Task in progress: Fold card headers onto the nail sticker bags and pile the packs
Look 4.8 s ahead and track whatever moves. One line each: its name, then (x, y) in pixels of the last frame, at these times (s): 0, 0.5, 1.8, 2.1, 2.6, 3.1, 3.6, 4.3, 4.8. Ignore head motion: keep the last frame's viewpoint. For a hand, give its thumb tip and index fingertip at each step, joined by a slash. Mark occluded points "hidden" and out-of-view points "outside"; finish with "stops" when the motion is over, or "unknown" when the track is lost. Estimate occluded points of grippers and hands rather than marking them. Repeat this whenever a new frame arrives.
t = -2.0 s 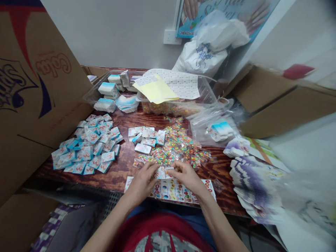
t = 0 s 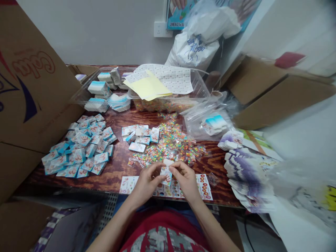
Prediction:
small white and blue printed box: (166, 174) (167, 174) (86, 143) stops
colorful nail sticker strip: (166, 188) (166, 188) (166, 188) (166, 188) (165, 188) (165, 190) (156, 179) (165, 193) (154, 176)
left hand: (166, 175)/(166, 166) (166, 179)/(163, 168) (93, 145)/(79, 135) (118, 163)/(118, 155) (154, 188)/(158, 182) (154, 189)/(159, 182) (161, 179)/(167, 166) (164, 178)/(168, 186) (158, 178)/(163, 180)
right hand: (170, 167)/(170, 168) (167, 168)/(170, 170) (172, 192)/(170, 184) (172, 191)/(170, 182) (170, 189)/(170, 185) (170, 187)/(169, 187) (160, 175)/(159, 182) (164, 172)/(162, 175) (155, 175)/(157, 182)

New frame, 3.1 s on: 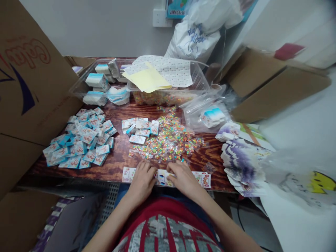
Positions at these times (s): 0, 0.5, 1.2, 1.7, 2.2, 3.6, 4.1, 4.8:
small white and blue printed box: (137, 139) (137, 139) (137, 139) (137, 139) (137, 139) (135, 137) (150, 160) (156, 165)
colorful nail sticker strip: (165, 178) (158, 165) (165, 179) (155, 165) (123, 162) (158, 162) (160, 155) (160, 159)
small clear bag of colorful beads: hidden hidden hidden (132, 151) (130, 150) (160, 160) (161, 153) hidden
left hand: (155, 177)/(159, 171) (162, 166)/(167, 155) (164, 165)/(168, 174) (159, 165)/(164, 168) (128, 160)/(130, 165) (136, 140)/(139, 135) (151, 160)/(153, 164) (157, 163)/(157, 170)
right hand: (170, 175)/(169, 175) (161, 161)/(160, 168) (164, 161)/(162, 164) (156, 163)/(157, 170) (134, 155)/(132, 155) (162, 160)/(166, 161) (162, 153)/(167, 154) (159, 161)/(162, 163)

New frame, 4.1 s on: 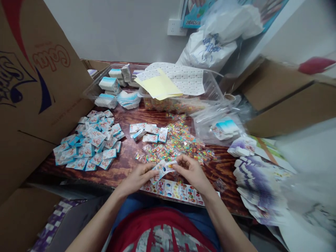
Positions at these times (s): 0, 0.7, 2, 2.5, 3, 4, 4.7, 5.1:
small white and blue printed box: (158, 170) (163, 176) (169, 169) (168, 175) (170, 178) (168, 178) (168, 181) (170, 182)
left hand: (159, 171)/(161, 175) (165, 174)/(164, 181) (169, 170)/(171, 162) (169, 175)/(163, 163) (170, 179)/(167, 162) (169, 176)/(169, 165) (168, 180)/(166, 170) (170, 181)/(168, 170)
right hand: (171, 165)/(176, 166) (167, 173)/(170, 175) (173, 164)/(171, 165) (173, 169)/(171, 170) (172, 171)/(173, 169) (175, 171)/(171, 172) (170, 172)/(172, 174) (172, 172)/(176, 176)

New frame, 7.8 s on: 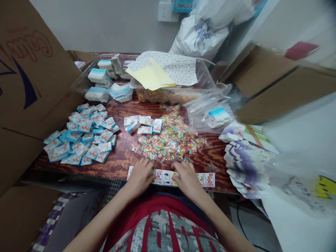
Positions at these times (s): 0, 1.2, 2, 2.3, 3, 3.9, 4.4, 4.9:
small white and blue printed box: (133, 127) (133, 127) (133, 127) (133, 127) (133, 127) (133, 127) (132, 129) (150, 158)
colorful nail sticker strip: (168, 178) (171, 175) (164, 169) (165, 171) (159, 160) (165, 166) (167, 171) (164, 161)
small clear bag of colorful beads: hidden hidden hidden hidden (185, 150) (165, 164) (168, 170) (165, 160)
left hand: (154, 174)/(153, 172) (169, 162)/(170, 167) (160, 160)/(160, 163) (165, 171)/(167, 171) (161, 159)/(159, 161) (168, 166)/(167, 171) (131, 131)/(131, 129) (155, 164)/(155, 156)
right hand: (174, 175)/(172, 173) (166, 160)/(168, 164) (165, 170)/(168, 174) (161, 169)/(164, 173) (184, 151)/(181, 151) (164, 164)/(166, 163) (169, 165)/(173, 168) (163, 157)/(165, 159)

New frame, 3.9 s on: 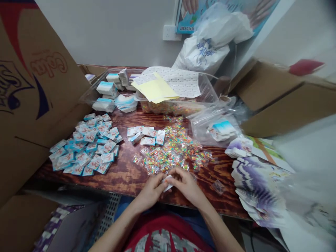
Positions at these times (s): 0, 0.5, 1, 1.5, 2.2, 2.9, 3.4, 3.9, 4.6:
small white and blue printed box: (136, 138) (136, 139) (153, 172) (159, 176) (161, 181) (167, 173) (167, 179) (165, 182) (166, 183)
colorful nail sticker strip: (167, 183) (170, 188) (166, 177) (172, 174) (169, 181) hidden hidden hidden hidden
small clear bag of colorful beads: (168, 179) (171, 186) (168, 175) (173, 174) (169, 180) hidden hidden hidden hidden
left hand: (171, 182)/(170, 187) (134, 142)/(135, 139) (157, 178)/(158, 169) (160, 183)/(162, 170) (160, 186)/(166, 173) (163, 174)/(163, 167) (169, 187)/(168, 169) (166, 182)/(163, 170) (166, 184)/(163, 172)
right hand: (167, 179)/(169, 178) (172, 181)/(176, 184) (166, 172)/(168, 173) (173, 170)/(178, 172) (170, 178)/(171, 181) (171, 168)/(172, 161) (168, 175)/(174, 169) (169, 174)/(166, 172) (173, 174)/(173, 179)

